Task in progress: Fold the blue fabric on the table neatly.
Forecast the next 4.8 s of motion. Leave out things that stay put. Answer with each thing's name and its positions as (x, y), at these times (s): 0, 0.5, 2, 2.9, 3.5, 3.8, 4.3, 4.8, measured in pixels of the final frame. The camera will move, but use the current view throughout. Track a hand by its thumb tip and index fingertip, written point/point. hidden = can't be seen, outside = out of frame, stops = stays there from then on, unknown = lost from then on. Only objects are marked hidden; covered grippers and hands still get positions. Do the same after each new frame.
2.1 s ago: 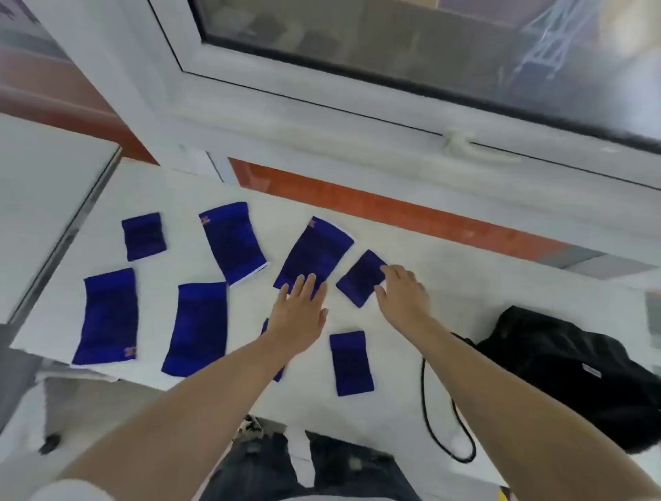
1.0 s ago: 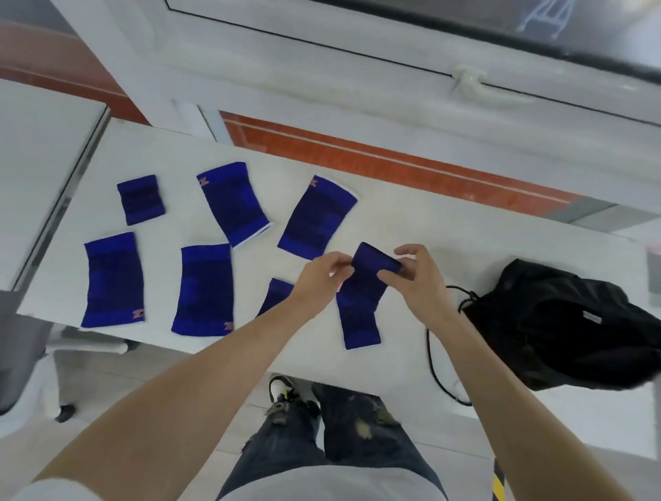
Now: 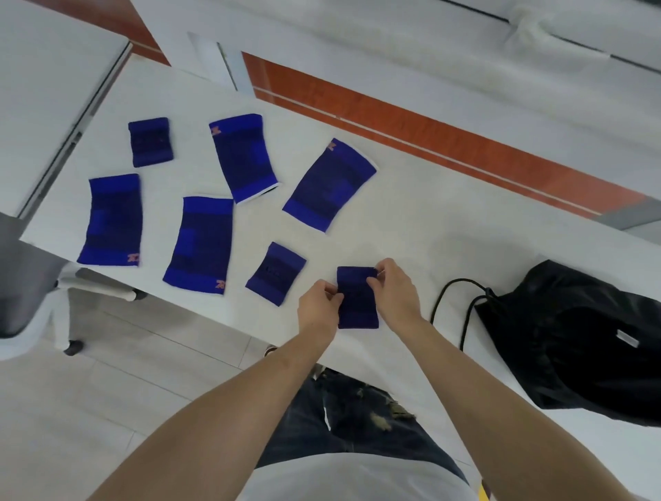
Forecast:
small blue wristband: (357, 297) (360, 300) (360, 293) (360, 291) (359, 290) (358, 290) (372, 291) (372, 291)
left hand: (338, 292)/(336, 292) (346, 291)/(341, 289) (345, 297)/(338, 282) (332, 315)/(348, 289) (332, 323)/(351, 290) (320, 323)/(341, 288) (269, 303)/(269, 271) (229, 277)/(236, 248)
right hand: (372, 276)/(377, 272) (373, 282)/(375, 271) (372, 295)/(375, 296) (374, 303)/(377, 281) (373, 306)/(375, 279) (372, 305)/(375, 281) (311, 275)/(314, 263) (291, 265)/(296, 258)

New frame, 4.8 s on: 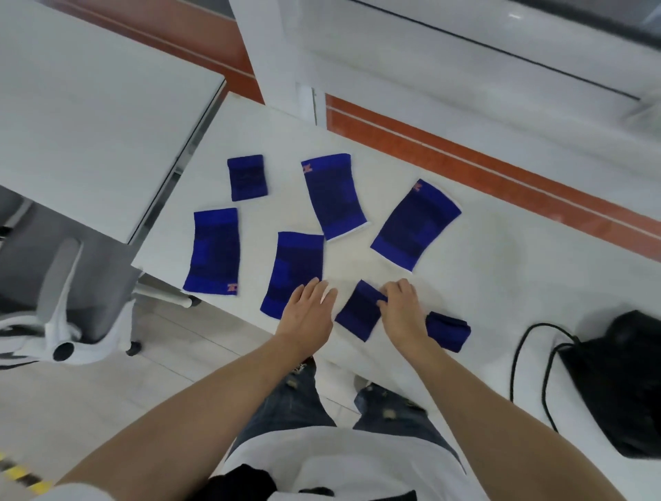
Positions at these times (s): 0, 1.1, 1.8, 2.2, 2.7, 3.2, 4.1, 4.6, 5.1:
small blue wristband: (362, 310) (236, 181) (239, 170) (242, 173) (244, 156) (253, 179) stops
left hand: (327, 313)/(332, 285) (228, 187)/(229, 188) (229, 176)/(224, 171) (235, 168)/(232, 171) (232, 170)/(234, 161) (240, 186)/(237, 173) (227, 194)/(245, 177) (237, 210)/(249, 181) (241, 208)/(250, 180)
right hand: (380, 302)/(384, 295) (256, 169)/(258, 151) (252, 164)/(257, 150) (260, 169)/(261, 155) (261, 168)/(262, 155) (262, 178)/(273, 170) (276, 186)/(271, 169) (273, 186)/(272, 169) (270, 182)/(270, 165)

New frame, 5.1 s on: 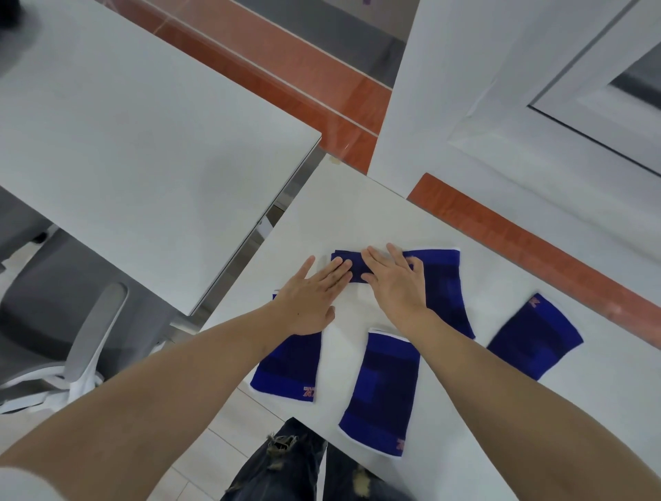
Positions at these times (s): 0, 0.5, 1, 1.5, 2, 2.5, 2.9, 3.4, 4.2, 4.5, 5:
large blue fabric sleeve: (443, 290) (426, 290) (424, 295) (458, 327) (486, 393) (435, 397) (416, 383) (408, 374) (405, 372) (406, 377) (461, 361)
large blue fabric sleeve: (380, 393) (380, 393) (380, 393) (401, 394) (405, 366) (404, 364) hidden hidden hidden hidden hidden
left hand: (335, 303)/(348, 268) (353, 298)/(358, 272) (357, 312)/(368, 289) (354, 376)/(386, 355) (368, 394)/(392, 364) (409, 394)/(416, 382) (393, 383)/(405, 355) (379, 371)/(389, 344) (377, 368)/(388, 339) (409, 352)/(396, 340) (442, 349)/(448, 349)
right hand: (368, 273)/(368, 250) (431, 289)/(439, 275) (443, 290)/(446, 274) (484, 335)/(480, 313) (510, 402)/(522, 375) (461, 405)/(480, 379) (426, 405)/(447, 371) (425, 399)/(442, 369) (417, 392)/(441, 366) (420, 397)/(442, 368) (490, 375)/(493, 360)

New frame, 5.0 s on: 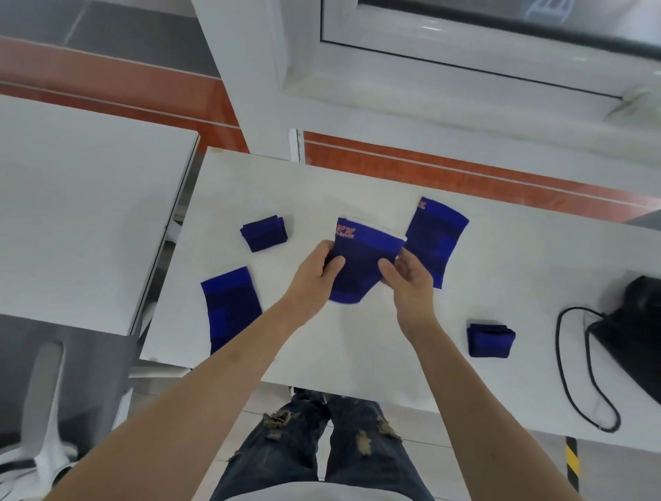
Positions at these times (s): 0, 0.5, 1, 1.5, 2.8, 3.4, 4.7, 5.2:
large blue fabric sleeve: (362, 261) (346, 290) (349, 282) (351, 283) (343, 285) stops
large blue fabric sleeve: (436, 239) (436, 239) (436, 239) (436, 239) (436, 239) (436, 239) (398, 277) (311, 289)
left hand: (339, 256)/(345, 254) (318, 303)/(322, 299) (323, 281)/(325, 274) (325, 285)/(323, 270) (335, 301)/(333, 270) (360, 305)/(357, 284) (294, 325)/(299, 304) (218, 342)/(240, 308)
right hand: (384, 261)/(384, 250) (369, 301)/(369, 293) (369, 282)/(375, 285) (372, 286)/(382, 279) (359, 295)/(361, 270) (407, 300)/(406, 284) (412, 279)/(405, 257) (319, 288)/(308, 263)

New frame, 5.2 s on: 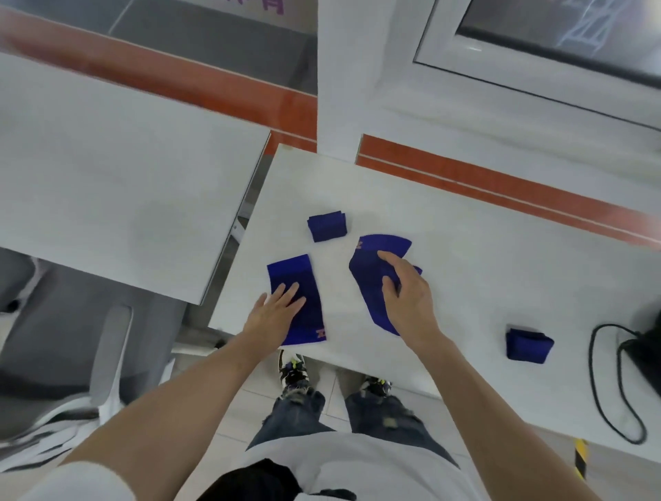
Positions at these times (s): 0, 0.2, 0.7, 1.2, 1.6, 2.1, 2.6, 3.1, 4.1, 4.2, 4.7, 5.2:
large blue fabric sleeve: (377, 279) (367, 283) (357, 296) (331, 304) (315, 303) (313, 302) (310, 302) (312, 302) (322, 259) (325, 247) (315, 296) (320, 294)
large blue fabric sleeve: (297, 299) (298, 304) (305, 299) (289, 299) hidden hidden hidden hidden hidden hidden (317, 284) hidden
left hand: (280, 320)/(301, 291) (279, 323)/(299, 292) (302, 300)/(310, 296) (302, 324)/(307, 287) (277, 321)/(294, 298) (269, 315)/(288, 295) (267, 328)/(286, 295) (274, 308)/(287, 286) (300, 260)/(308, 252) (298, 257)/(302, 252) (288, 308)/(291, 304) (295, 297)/(293, 297)
right hand: (390, 277)/(381, 254) (377, 282)/(371, 258) (371, 291)/(370, 264) (342, 304)/(353, 268) (347, 300)/(345, 279) (348, 302)/(345, 285) (344, 305)/(345, 288) (341, 309)/(344, 287) (346, 257)/(363, 243) (348, 259)/(363, 238) (337, 304)/(335, 300) (338, 296)/(343, 296)

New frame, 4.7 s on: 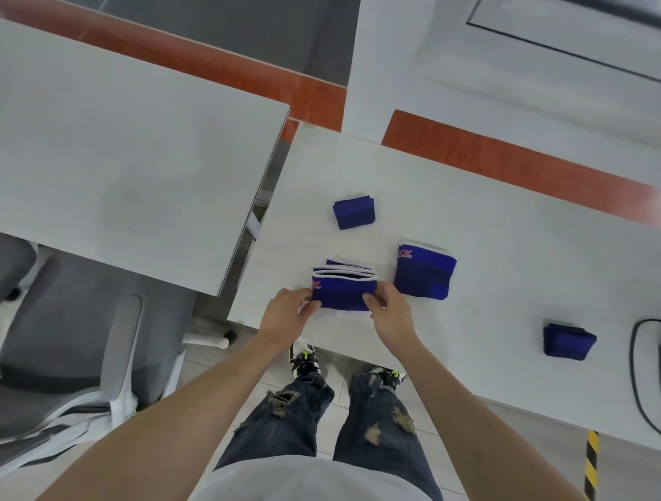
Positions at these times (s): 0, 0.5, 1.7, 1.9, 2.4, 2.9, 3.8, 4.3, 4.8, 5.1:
small blue wristband: (569, 342) (569, 342) (569, 342) (569, 342) (569, 342) (569, 342) (569, 342) (559, 340) (551, 341) (586, 343)
small blue wristband: (354, 212) (354, 212) (354, 212) (354, 212) (354, 212) (370, 207) (516, 292) (572, 330) (581, 324) (613, 331)
left hand: (316, 300)/(317, 296) (321, 288)/(318, 288) (341, 298)/(337, 265) (342, 297)/(338, 265) (336, 268)/(346, 249) (359, 228)/(353, 198) (477, 293)/(476, 267) (518, 327)/(513, 307) (525, 324)/(518, 312) (554, 324)/(546, 314)
right hand: (368, 296)/(367, 292) (368, 288)/(373, 287) (356, 304)/(366, 275) (356, 303)/(365, 275) (380, 286)/(379, 273) (407, 265)/(406, 255) (538, 334)/(535, 318) (575, 352)/(573, 318) (569, 353)/(567, 335) (605, 347)/(599, 335)

